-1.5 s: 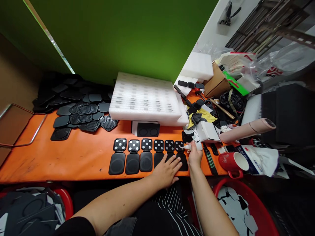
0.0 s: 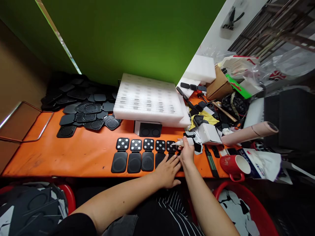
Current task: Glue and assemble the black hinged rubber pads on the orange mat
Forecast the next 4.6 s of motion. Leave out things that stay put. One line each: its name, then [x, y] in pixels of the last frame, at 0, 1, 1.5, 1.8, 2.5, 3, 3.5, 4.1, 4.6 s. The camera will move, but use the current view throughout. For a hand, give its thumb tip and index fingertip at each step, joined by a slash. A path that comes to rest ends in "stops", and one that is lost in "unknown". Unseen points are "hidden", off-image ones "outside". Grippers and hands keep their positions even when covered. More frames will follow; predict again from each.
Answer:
small white glue bottle: [184, 142] [170, 138] [160, 140] [161, 137] [150, 139] [147, 136] [141, 135] [130, 134] [143, 138]
left hand: [183, 183]/[183, 163] [161, 174]/[164, 165] [161, 174]/[164, 165] [161, 175]/[164, 165] [147, 171]/[150, 165] [141, 168]/[146, 164] [140, 170]/[143, 165] [135, 167]/[139, 165] [135, 166]/[139, 165]
right hand: [184, 136]/[181, 139] [168, 134]/[166, 137] [157, 136]/[155, 139] [157, 134]/[155, 137] [145, 135]/[144, 139] [141, 133]/[140, 137] [134, 132]/[134, 136] [123, 131]/[124, 134] [145, 132]/[141, 134]

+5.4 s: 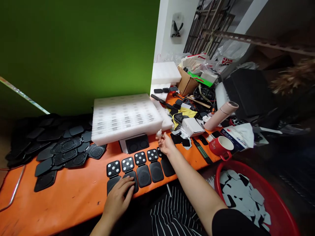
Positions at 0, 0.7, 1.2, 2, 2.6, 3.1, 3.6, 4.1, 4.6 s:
black square cover pad: hidden [186, 144] [186, 148] [172, 148] stops
black square cover pad: hidden hidden hidden hidden hidden [187, 145] [187, 145] [186, 147] [171, 148]
left hand: [133, 187]/[135, 183] [173, 182]/[177, 177] [184, 179]/[179, 161] [184, 181]/[179, 161] [183, 182]/[179, 161] [184, 183]/[179, 161] [183, 185]/[178, 162] [178, 181]/[174, 165] [175, 184]/[170, 164]
right hand: [163, 132]/[160, 134] [186, 148]/[188, 143] [187, 148]/[189, 151] [174, 147]/[179, 149] [173, 147]/[179, 149] [173, 151]/[172, 152] [173, 151]/[168, 150] [189, 147]/[190, 149] [174, 148]/[176, 152]

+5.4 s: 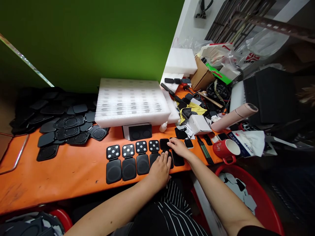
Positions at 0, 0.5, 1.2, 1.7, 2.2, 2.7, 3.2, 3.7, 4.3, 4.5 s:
black square cover pad: [188, 143] [188, 143] [188, 143] [188, 143] [189, 143] [189, 150] [193, 148] [163, 157] [153, 146] [152, 146]
right hand: [168, 143]/[171, 147] [168, 143]/[171, 146] [166, 142]/[170, 145] [165, 150]/[160, 148] [188, 146]/[191, 142] [190, 149]/[193, 153] [196, 145]/[196, 148] [164, 156]/[170, 160] [156, 146]/[161, 149] [156, 146]/[161, 149]

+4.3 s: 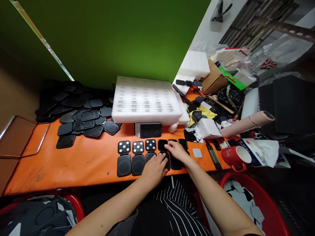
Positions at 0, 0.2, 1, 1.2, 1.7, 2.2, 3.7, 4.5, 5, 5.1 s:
black square pad with grey backing: [197, 153] [197, 153] [197, 153] [198, 152] [199, 151] [151, 144] [195, 146] hidden hidden hidden
black square cover pad: hidden hidden hidden hidden hidden hidden hidden [190, 136] [188, 134] [175, 139]
left hand: [166, 169]/[168, 159] [166, 169]/[168, 160] [166, 169]/[168, 159] [166, 169]/[168, 159] [159, 168]/[161, 160] [157, 171]/[157, 159] stops
right hand: [165, 145]/[171, 149] [165, 145]/[170, 149] [164, 143]/[169, 147] [185, 145]/[186, 147] [198, 149]/[197, 152] [154, 144]/[159, 148] [198, 141]/[196, 144] [190, 140]/[194, 138] [185, 138]/[191, 141] [175, 140]/[179, 144]

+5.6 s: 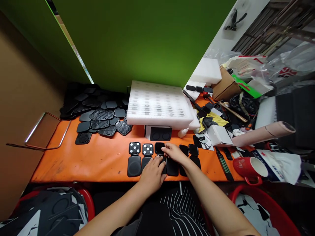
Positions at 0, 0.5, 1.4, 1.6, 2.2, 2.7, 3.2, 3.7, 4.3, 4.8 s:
left hand: [165, 175]/[166, 163] [165, 175]/[166, 163] [165, 174]/[166, 163] [165, 175]/[166, 163] [165, 175]/[165, 163] [164, 174]/[166, 162] [164, 174]/[166, 164] [152, 171]/[155, 164] [144, 170]/[147, 163] [136, 165]/[139, 158]
right hand: [161, 148]/[165, 151] [161, 148]/[164, 152] [161, 149]/[165, 152] [161, 149]/[165, 152] [160, 146]/[164, 151] [160, 156]/[156, 153] [198, 135]/[200, 134] [205, 134]/[204, 133] [197, 136]/[199, 137] [198, 136]/[201, 135]

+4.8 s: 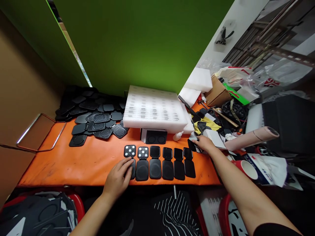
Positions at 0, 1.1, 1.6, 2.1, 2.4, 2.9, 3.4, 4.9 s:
black square cover pad: hidden hidden [167, 164] [148, 165] [148, 155] [142, 153] stops
black square cover pad: hidden hidden [168, 169] [149, 171] [145, 174] [147, 172] stops
left hand: [131, 167]/[134, 160] [124, 164]/[127, 158] [147, 172]/[148, 160] [146, 175]/[144, 179] [141, 176]/[143, 177] [142, 172]/[146, 167] stops
right hand: [193, 140]/[196, 139] [196, 140]/[201, 141] [172, 166]/[171, 171] [150, 169]/[152, 167] [149, 156]/[154, 159] [146, 151]/[150, 154] [145, 150]/[149, 154] [144, 148]/[149, 149]

